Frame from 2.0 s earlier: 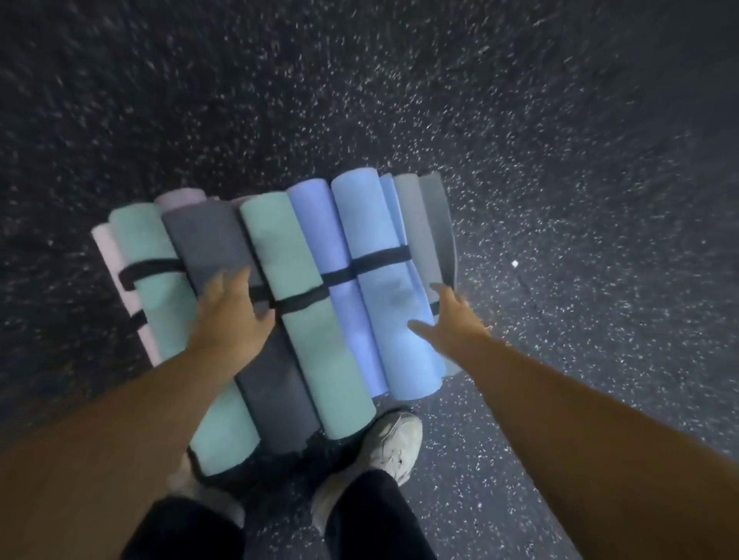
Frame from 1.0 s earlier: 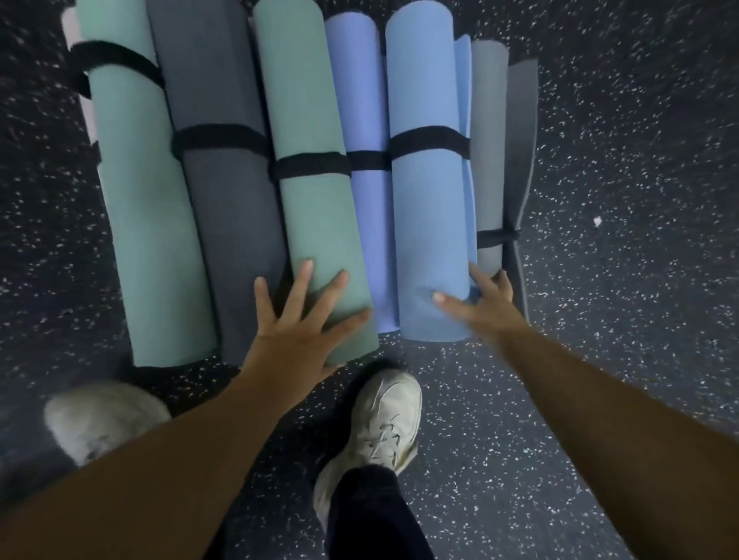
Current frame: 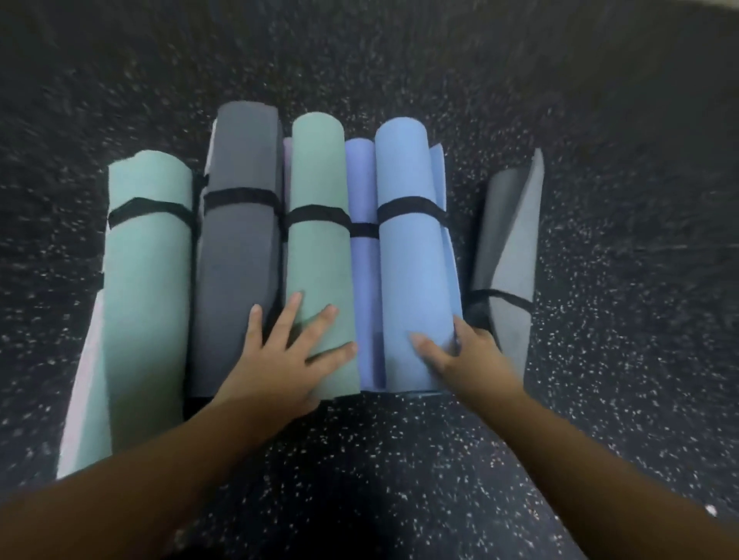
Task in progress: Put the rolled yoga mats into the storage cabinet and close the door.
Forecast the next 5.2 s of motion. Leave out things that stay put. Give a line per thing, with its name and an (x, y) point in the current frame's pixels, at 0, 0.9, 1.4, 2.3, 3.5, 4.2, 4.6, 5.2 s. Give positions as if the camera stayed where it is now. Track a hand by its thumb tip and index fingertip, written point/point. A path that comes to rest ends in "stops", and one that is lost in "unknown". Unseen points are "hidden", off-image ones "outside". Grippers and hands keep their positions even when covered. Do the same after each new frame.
pink yoga mat with teal lining: (83, 381) (63, 140) stops
loosely rolled mint yoga mat: (147, 300) (152, 341) (127, 339) (179, 237) (113, 92) hidden hidden outside
dark charcoal yoga mat: (239, 248) (246, 271) (222, 272) (231, 303) (151, 118) hidden hidden outside
sage green yoga mat: (320, 254) (331, 280) (300, 275) (287, 265) (188, 86) (197, 65) outside outside
periwinkle yoga mat: (365, 260) (370, 257) (370, 257) (353, 259) (274, 120) (271, 103) (250, 23) outside
light blue yoga mat: (413, 254) (429, 264) (429, 264) (407, 271) (314, 130) (305, 105) (287, 29) outside
grey yoga mat with loose flap: (506, 266) (536, 298) (479, 261) (469, 259) (392, 122) (387, 127) (365, 60) (355, 12)
orchid purple yoga mat: (288, 173) (299, 222) (299, 222) (255, 390) (195, 208) outside (201, 91) (197, 13)
left hand: (297, 415)/(343, 341) (306, 404)/(348, 344) (201, 443)/(197, 340) (237, 413)/(232, 310) (168, 188)/(169, 144) unknown
right hand: (408, 335)/(434, 328) (500, 370)/(542, 315) (458, 358)/(459, 316) (413, 417)/(421, 340) (292, 195)/(319, 166) (288, 170)/(315, 149) (293, 77)/(295, 36) (286, 7)/outside

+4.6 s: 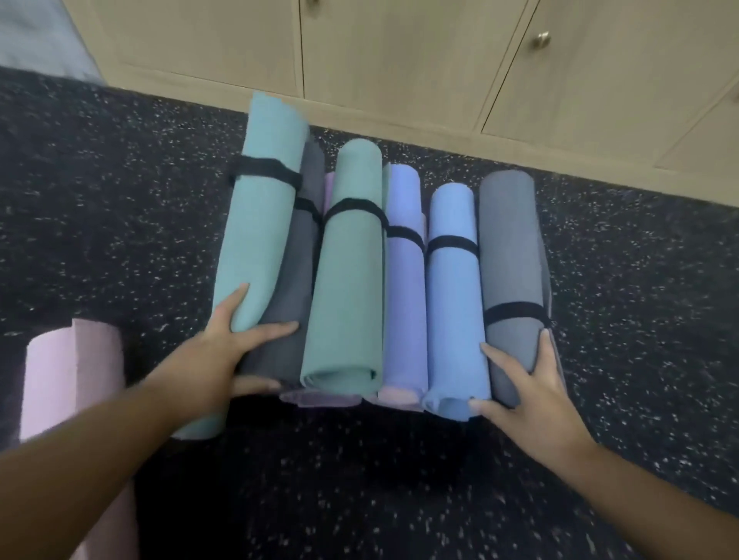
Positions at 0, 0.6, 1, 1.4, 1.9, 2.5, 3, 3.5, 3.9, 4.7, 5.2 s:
pink yoga mat with teal lining: (78, 445) (78, 445) (78, 445) (116, 543) (178, 337) outside outside outside outside outside outside
loosely rolled mint yoga mat: hidden (283, 126) (177, 130) stops
dark charcoal yoga mat: hidden (322, 164) (305, 152) stops
sage green yoga mat: (350, 266) (361, 152) stops
periwinkle yoga mat: (404, 283) (399, 178) stops
light blue yoga mat: (455, 300) (443, 199) stops
grey yoga mat with loose flap: (515, 286) (492, 206) (489, 192) stops
orchid purple yoga mat: (323, 398) (334, 245) (336, 241) (336, 241) (336, 241) hidden hidden hidden hidden hidden hidden
right hand: (468, 405)/(481, 342) (446, 253)/(455, 224) (448, 273)/(452, 233) (328, 401)/(300, 348) (212, 281)/(185, 194) outside outside outside outside outside outside

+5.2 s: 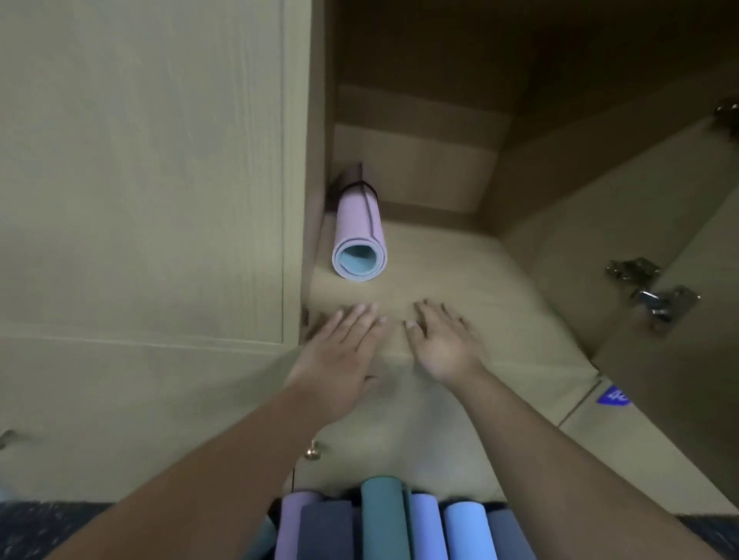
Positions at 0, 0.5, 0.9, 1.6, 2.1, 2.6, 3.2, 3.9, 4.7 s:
loosely rolled mint yoga mat: (263, 539) (263, 539) outside (221, 553) (345, 436) (466, 302) (456, 274) (423, 230) (401, 228)
left hand: (369, 391)/(372, 329) outside/(229, 504) outside/(237, 529) outside/(246, 480) (374, 362)/(340, 281) (389, 316)/(376, 281) (385, 325)/(382, 297) (372, 332)/(380, 308) (371, 332)/(373, 318)
right hand: (410, 319)/(417, 299) (415, 323)/(413, 303) (413, 321)/(412, 300) (412, 325)/(415, 302) (402, 351)/(417, 325) (448, 388)/(500, 351) (418, 325)/(469, 283) (437, 248)/(444, 236) (385, 262)/(421, 217)

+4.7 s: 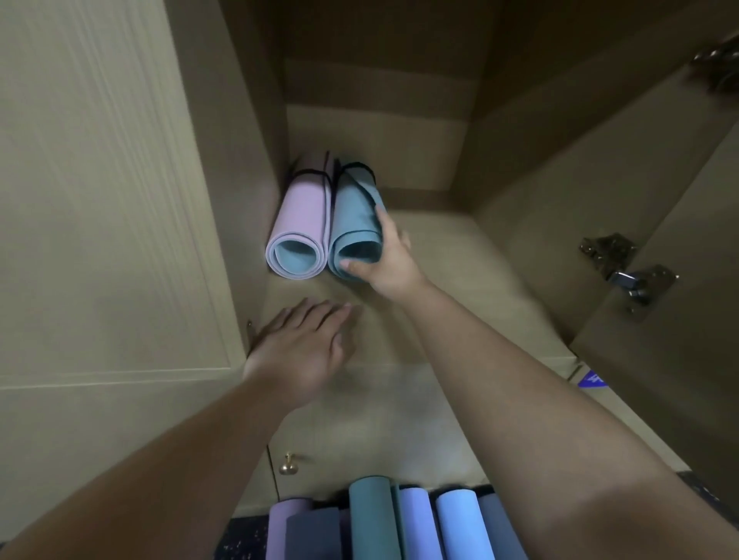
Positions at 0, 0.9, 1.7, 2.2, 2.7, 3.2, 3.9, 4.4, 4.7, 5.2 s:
loosely rolled mint yoga mat: (357, 222) (397, 222) stops
dark charcoal yoga mat: (313, 536) (313, 536) outside outside outside (429, 434) (463, 396) (484, 309) (511, 257) (476, 270)
sage green yoga mat: (375, 522) (375, 522) outside outside (484, 559) (540, 400) (540, 380) (535, 328) stops
left hand: (332, 340)/(336, 323) (340, 448)/(345, 401) outside outside outside/(344, 509) (447, 361)/(414, 304) (451, 465)/(419, 334) (468, 311)/(462, 281) (494, 260)/(482, 232) (490, 307)/(437, 248)
right hand: (343, 261)/(380, 207) (388, 476)/(402, 416) outside outside outside/(521, 518) (507, 386)/(574, 344) (481, 411)/(518, 335) (493, 341)/(537, 306) (504, 350)/(529, 321) (504, 346)/(533, 321)

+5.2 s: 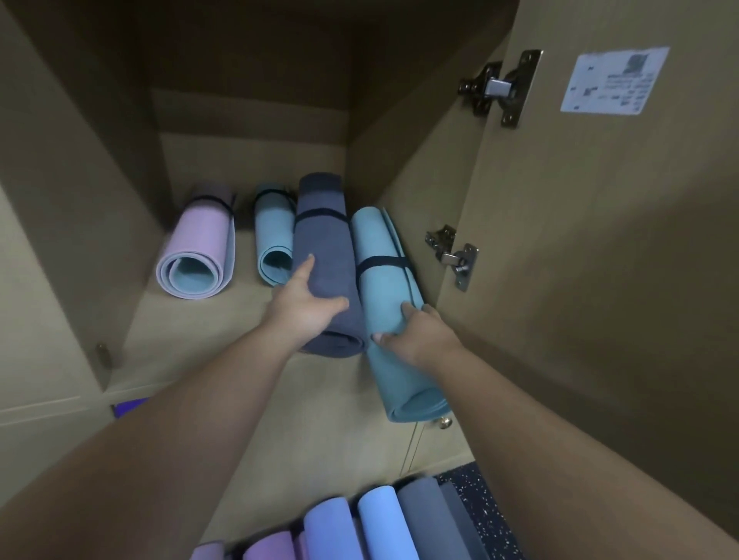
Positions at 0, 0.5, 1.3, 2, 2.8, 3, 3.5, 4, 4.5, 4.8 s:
loosely rolled mint yoga mat: (275, 234) (194, 225) (255, 235) (255, 235) (249, 235) (245, 236) (245, 237) (253, 244) stops
dark charcoal yoga mat: (324, 263) (238, 222) (311, 240) (312, 247) (311, 237) (305, 236) (308, 232) (316, 252) stops
sage green yoga mat: (393, 312) (393, 312) (374, 294) (358, 256) (350, 231) (346, 228) (346, 228) (362, 251) stops
left hand: (350, 297)/(307, 254) (261, 279)/(233, 227) (336, 258)/(311, 230) (292, 296)/(286, 255) (284, 289)/(252, 260) (286, 292)/(255, 270) (299, 298)/(273, 269) (289, 308)/(270, 297) (288, 413)/(291, 370) outside/(212, 551)
right hand: (373, 332)/(401, 308) (372, 331)/(403, 299) (364, 297)/(377, 282) (363, 230)/(372, 226) (353, 275)/(350, 257) (345, 272)/(342, 255) (344, 258)/(353, 231) (333, 317)/(353, 294) (329, 418)/(343, 366) outside/(341, 533)

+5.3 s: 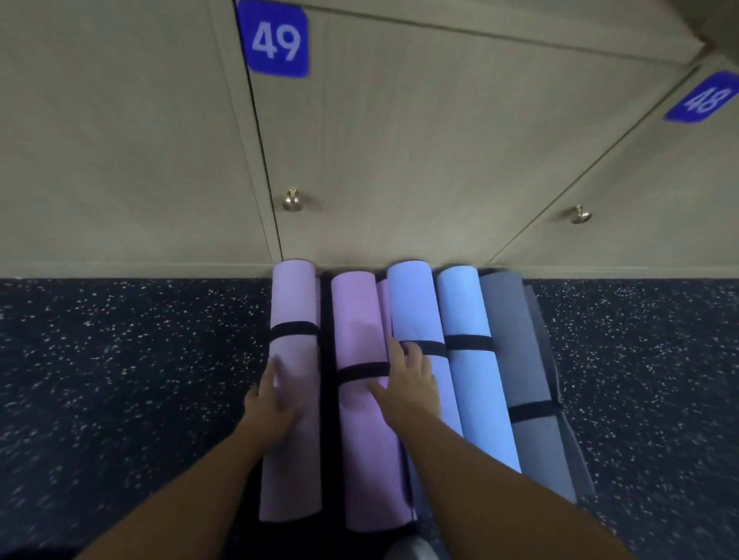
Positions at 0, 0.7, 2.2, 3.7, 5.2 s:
periwinkle yoga mat: (423, 375) (421, 390) (655, 119) outside outside
pale mauve yoga mat: (292, 390) (290, 395) outside hidden outside
left hand: (301, 410)/(269, 359) (303, 430)/(254, 368) (447, 233)/(375, 99) outside outside
right hand: (369, 375)/(392, 332) (405, 406)/(454, 350) (523, 246)/(658, 172) outside outside

